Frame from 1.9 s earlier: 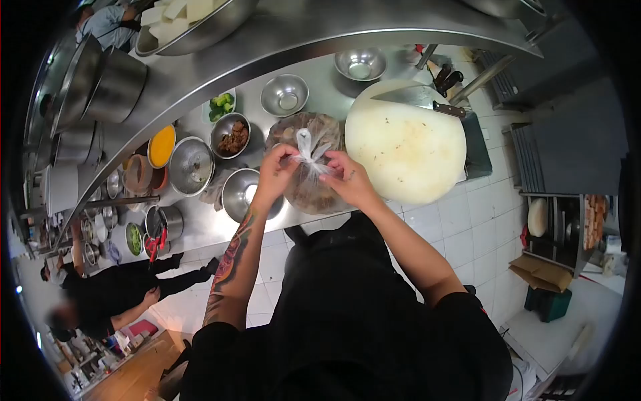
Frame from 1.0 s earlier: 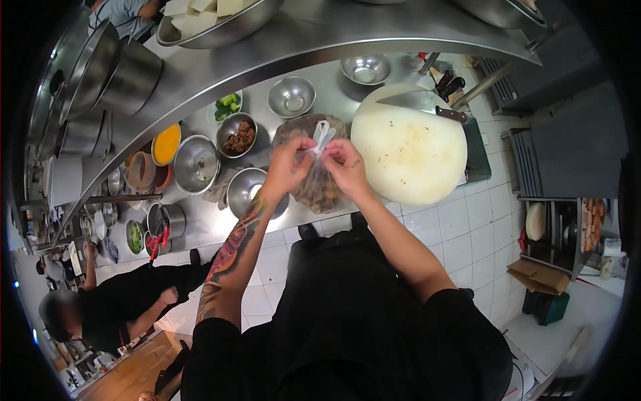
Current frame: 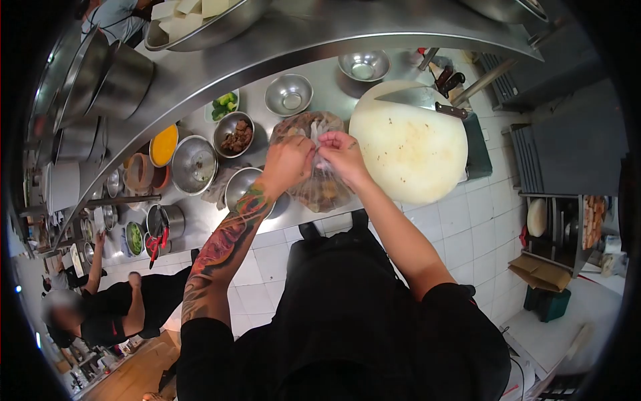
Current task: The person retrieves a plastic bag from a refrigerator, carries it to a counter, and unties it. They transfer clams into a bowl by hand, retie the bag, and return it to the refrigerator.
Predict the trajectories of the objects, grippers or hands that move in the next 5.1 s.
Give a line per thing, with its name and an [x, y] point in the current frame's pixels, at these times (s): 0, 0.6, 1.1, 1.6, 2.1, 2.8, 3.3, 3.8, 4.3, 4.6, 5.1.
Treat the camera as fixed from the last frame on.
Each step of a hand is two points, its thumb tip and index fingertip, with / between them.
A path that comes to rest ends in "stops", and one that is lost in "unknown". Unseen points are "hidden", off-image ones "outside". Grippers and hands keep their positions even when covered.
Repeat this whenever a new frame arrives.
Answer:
left hand: [311, 151]/[312, 147] [308, 151]/[308, 146] [312, 153]/[309, 147] [308, 153]/[308, 147] [301, 160]/[309, 152] [296, 162]/[304, 153] [309, 150]/[309, 148] [308, 150]/[310, 150] [306, 150]/[306, 146] [306, 153]/[305, 149] [310, 157]/[306, 152]
right hand: [320, 147]/[319, 137] [320, 150]/[324, 139] [321, 152]/[322, 148] [322, 146]/[318, 139] [321, 156]/[320, 141] [330, 157]/[322, 139] [323, 150]/[324, 144] [316, 152]/[315, 151] [318, 155]/[318, 153] stops

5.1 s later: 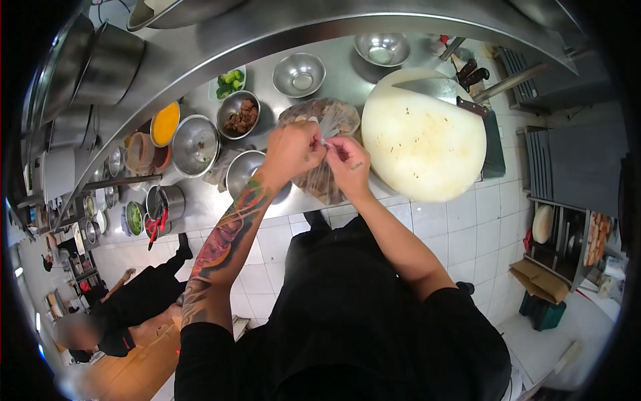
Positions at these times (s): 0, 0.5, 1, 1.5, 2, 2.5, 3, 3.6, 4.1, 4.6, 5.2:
left hand: [318, 145]/[314, 139] [315, 144]/[313, 133] [317, 149]/[318, 137] [308, 145]/[312, 136] [316, 147]/[310, 139] [313, 149]/[319, 138] [317, 143]/[315, 142] [310, 142]/[311, 147] [318, 146]/[322, 120] [259, 68]/[269, 67] [260, 130]/[253, 115]
right hand: [328, 146]/[328, 139] [325, 136]/[327, 122] [321, 140]/[322, 138] [318, 137]/[318, 131] [323, 139]/[319, 124] [323, 135]/[329, 113] [325, 139]/[322, 115] [326, 145]/[325, 119] [334, 158]/[329, 149] [361, 225]/[358, 218] [314, 139]/[317, 107]

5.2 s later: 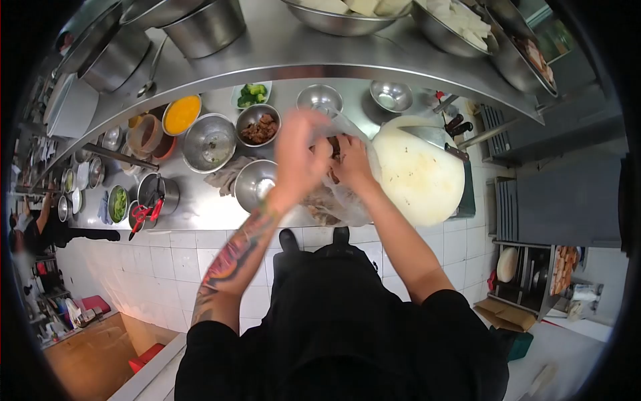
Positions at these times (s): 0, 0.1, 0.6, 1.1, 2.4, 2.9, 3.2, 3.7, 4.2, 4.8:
handful of clams: hidden hidden hidden hidden [330, 135] [249, 184] [252, 195] stops
left hand: [320, 132]/[322, 117] [342, 169]/[348, 158] [328, 180]/[313, 150] [326, 157]/[312, 127] [344, 152]/[311, 119] [266, 196]/[235, 174] [256, 205]/[234, 186] [238, 208]/[233, 194] [326, 172]/[305, 140] [323, 148]/[316, 132]
right hand: [331, 159]/[339, 133] [330, 159]/[333, 131] [333, 162]/[347, 137] [331, 153]/[338, 129] [323, 139]/[320, 116] [238, 193]/[234, 170] [236, 193]/[244, 176] [290, 149]/[290, 146] [327, 165]/[325, 128] [323, 142]/[320, 132]

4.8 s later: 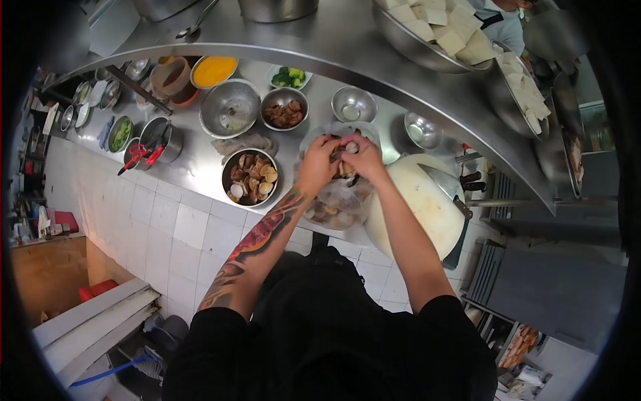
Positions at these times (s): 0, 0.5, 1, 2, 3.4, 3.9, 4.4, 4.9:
handful of clams: [344, 155] [352, 144] [293, 167] [235, 175] hidden hidden hidden hidden
left hand: [340, 157]/[340, 139] [344, 142]/[343, 130] [294, 145]/[294, 137] [228, 165]/[227, 151] [215, 162]/[222, 151] [223, 169]/[217, 151] [236, 177]/[235, 163] [208, 198]/[207, 188]
right hand: [342, 151]/[343, 140] [353, 136]/[352, 128] [329, 136]/[331, 129] [236, 156]/[234, 157] [262, 162]/[269, 147] [305, 150]/[303, 141] [331, 166]/[334, 141] [342, 146]/[345, 142]

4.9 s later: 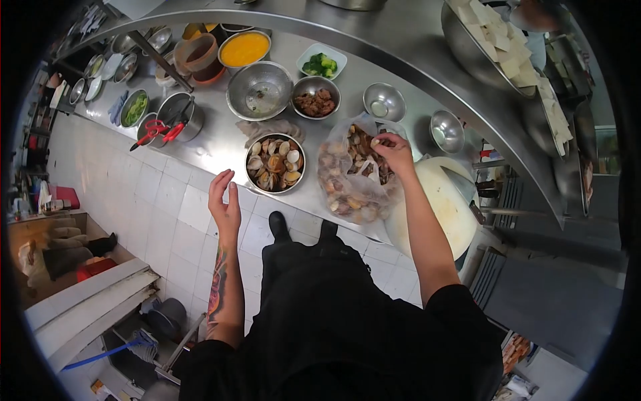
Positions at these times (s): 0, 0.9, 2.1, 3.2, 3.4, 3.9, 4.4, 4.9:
left hand: [233, 180]/[232, 171] [231, 155]/[242, 139] [245, 172]/[242, 158] [243, 141]/[247, 129] [259, 142]/[264, 131] [264, 151]/[262, 134] [260, 158]/[252, 141] [234, 173]/[232, 160]
right hand: [373, 141]/[376, 137] [248, 172]/[242, 145] [359, 145]/[358, 136] [275, 138]/[274, 131] [266, 161]/[264, 141] [277, 157]/[276, 136] [361, 145]/[369, 132] [380, 146]/[381, 139]

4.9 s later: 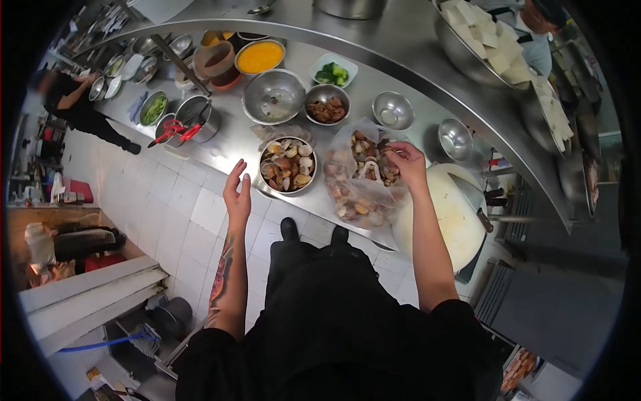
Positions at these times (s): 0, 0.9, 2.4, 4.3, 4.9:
clear plastic bag of clams: [365, 177] [365, 177] [391, 241] [507, 362] [490, 286]
left hand: [246, 172]/[245, 161] [251, 158]/[248, 139] [270, 178]/[266, 171] [518, 354]/[518, 353] [473, 279]/[485, 259]
right hand: [388, 152]/[389, 145] [347, 173]/[355, 157] [474, 191]/[494, 164] [486, 340]/[486, 334] [517, 271]/[518, 265]

